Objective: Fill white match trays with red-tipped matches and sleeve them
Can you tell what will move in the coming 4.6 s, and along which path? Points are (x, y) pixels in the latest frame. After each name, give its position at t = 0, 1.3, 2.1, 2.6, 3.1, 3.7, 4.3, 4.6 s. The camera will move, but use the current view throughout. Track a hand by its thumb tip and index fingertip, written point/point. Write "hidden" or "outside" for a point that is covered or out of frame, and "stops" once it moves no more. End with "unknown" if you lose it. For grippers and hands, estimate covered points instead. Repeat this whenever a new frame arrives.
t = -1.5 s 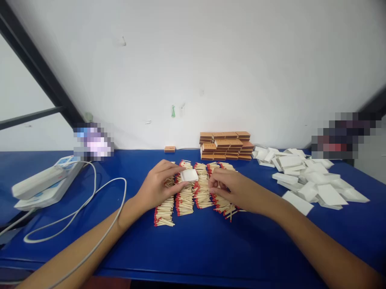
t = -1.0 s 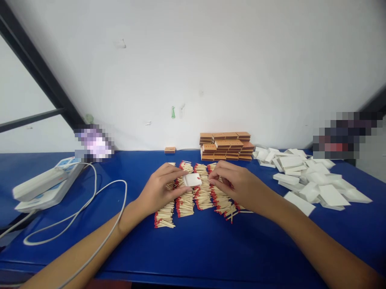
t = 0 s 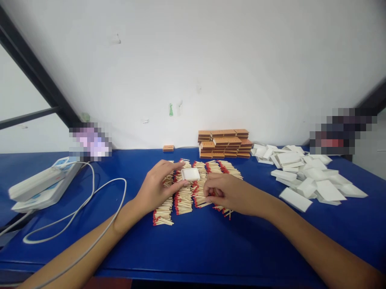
white match tray: (191, 174) (191, 176) (195, 181) (189, 172) (190, 174) stops
small bunch of red-tipped matches: hidden hidden hidden hidden hidden hidden (200, 195) (202, 183)
left hand: (187, 184)/(186, 165) (188, 185)/(187, 167) (192, 193)/(191, 172) (186, 182)/(184, 164) (187, 184)/(185, 165) stops
right hand: (211, 198)/(210, 200) (206, 191)/(202, 191) (203, 181)/(200, 185) (208, 188)/(207, 191) (206, 184)/(208, 189) (205, 194)/(204, 198) (206, 196)/(203, 199) (208, 184)/(207, 186)

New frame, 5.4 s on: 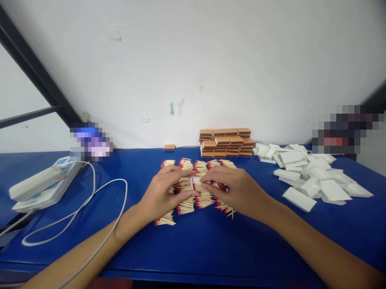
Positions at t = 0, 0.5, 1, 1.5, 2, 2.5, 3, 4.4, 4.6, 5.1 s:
white match tray: (199, 183) (194, 176) (194, 176) (194, 176) (194, 176) (196, 180) (199, 184) (194, 177) (194, 177) (196, 180)
small bunch of red-tipped matches: hidden hidden hidden hidden (204, 203) (205, 179) hidden hidden hidden hidden
left hand: (197, 195)/(196, 173) (190, 184)/(188, 168) (190, 185)/(188, 169) (190, 186)/(189, 169) (190, 186)/(189, 169) (192, 190)/(191, 170) (197, 195)/(195, 174) (190, 185)/(189, 169) (191, 185)/(189, 169) (192, 189)/(190, 171)
right hand: (206, 183)/(202, 186) (212, 202)/(214, 203) (213, 199)/(204, 202) (213, 198)/(212, 203) (213, 199)/(213, 204) (212, 178)/(213, 182) (207, 182)/(202, 186) (214, 205)/(214, 211) (215, 205)/(214, 212) (209, 193)/(214, 199)

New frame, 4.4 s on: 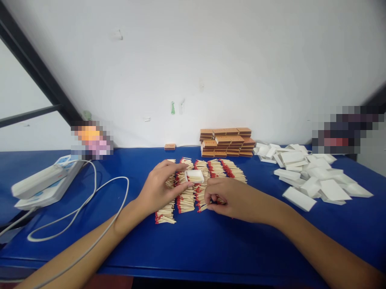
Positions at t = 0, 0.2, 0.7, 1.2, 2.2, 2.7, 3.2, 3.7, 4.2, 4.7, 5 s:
white match tray: (195, 176) (195, 176) (196, 179) (196, 179) (195, 176) (195, 177) (199, 183) (195, 176) stops
left hand: (191, 184)/(189, 168) (191, 184)/(189, 168) (193, 187)/(191, 170) (194, 188)/(191, 171) (191, 184)/(189, 168) (192, 186)/(189, 168) (198, 195)/(195, 174) (191, 184)/(188, 168) stops
right hand: (214, 204)/(214, 209) (215, 204)/(215, 211) (210, 192)/(214, 197) (209, 180)/(213, 184) (215, 206)/(214, 207) (210, 199)/(214, 203) (204, 182)/(205, 187) (214, 202)/(215, 207) (214, 200)/(211, 205) stops

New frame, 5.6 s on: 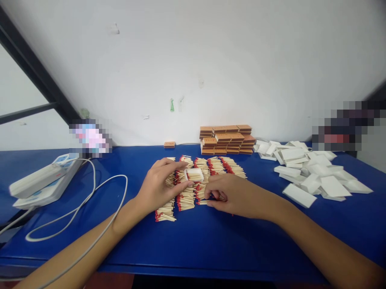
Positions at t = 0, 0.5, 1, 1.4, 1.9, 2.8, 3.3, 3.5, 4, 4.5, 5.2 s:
white match tray: (195, 174) (195, 175) (195, 176) (199, 183) (197, 179) (196, 177) (196, 176) (196, 176) (195, 177) (200, 185) (196, 177)
small bunch of red-tipped matches: (203, 202) (203, 204) (203, 198) (201, 182) hidden hidden hidden hidden hidden hidden hidden
left hand: (191, 183)/(188, 165) (192, 183)/(188, 165) (193, 185)/(189, 166) (197, 193)/(195, 173) (194, 188)/(191, 170) (193, 184)/(189, 168) (193, 185)/(189, 167) (193, 185)/(189, 167) (193, 185)/(189, 168) (199, 198)/(196, 174) (193, 185)/(189, 168)
right hand: (214, 201)/(212, 206) (214, 202)/(214, 208) (211, 196)/(216, 200) (210, 182)/(211, 186) (209, 183)/(210, 188) (214, 198)/(212, 202) (217, 202)/(217, 206) (216, 202)/(218, 204) (209, 198)/(214, 202) (205, 183)/(207, 188) (212, 196)/(212, 201)

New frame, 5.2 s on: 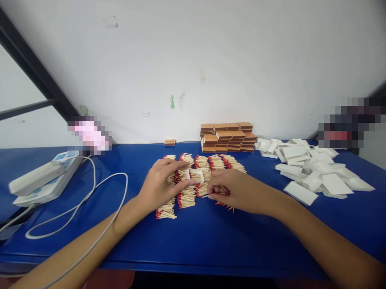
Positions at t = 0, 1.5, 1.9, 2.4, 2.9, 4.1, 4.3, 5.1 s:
white match tray: (197, 175) (195, 174) (195, 174) (192, 172) (197, 177) (193, 168) stops
small bunch of red-tipped matches: hidden (207, 202) (207, 202) (206, 194) (202, 173) hidden hidden hidden
left hand: (193, 182)/(189, 165) (192, 180)/(189, 163) (192, 180)/(189, 164) (190, 178)/(187, 163) (196, 185)/(191, 167) (190, 175)/(184, 161) stops
right hand: (213, 194)/(212, 198) (219, 198)/(218, 202) (218, 198)/(216, 202) (213, 190)/(218, 196) (209, 173)/(212, 177) (213, 194)/(207, 196) (213, 196)/(210, 199) (210, 192)/(214, 199)

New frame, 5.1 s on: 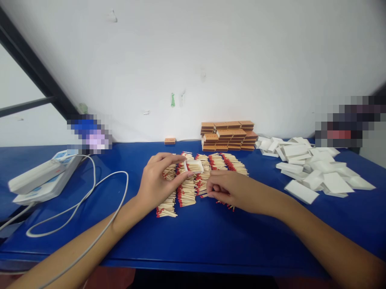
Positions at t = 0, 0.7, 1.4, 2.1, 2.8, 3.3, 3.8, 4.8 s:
white match tray: (194, 167) (200, 175) (196, 171) (196, 169) (198, 170) (200, 172) (203, 175) (204, 182)
left hand: (190, 173)/(186, 160) (199, 185)/(194, 167) (192, 179)/(188, 163) (192, 178)/(188, 163) (193, 179)/(188, 163) (193, 180)/(189, 163) (199, 184)/(195, 166) (61, 111)/(92, 128)
right hand: (211, 191)/(215, 197) (206, 175)/(207, 180) (262, 122)/(276, 139) outside/(354, 109) (203, 180)/(199, 164) (205, 167)/(203, 167) (206, 176)/(206, 170) (208, 190)/(203, 176)

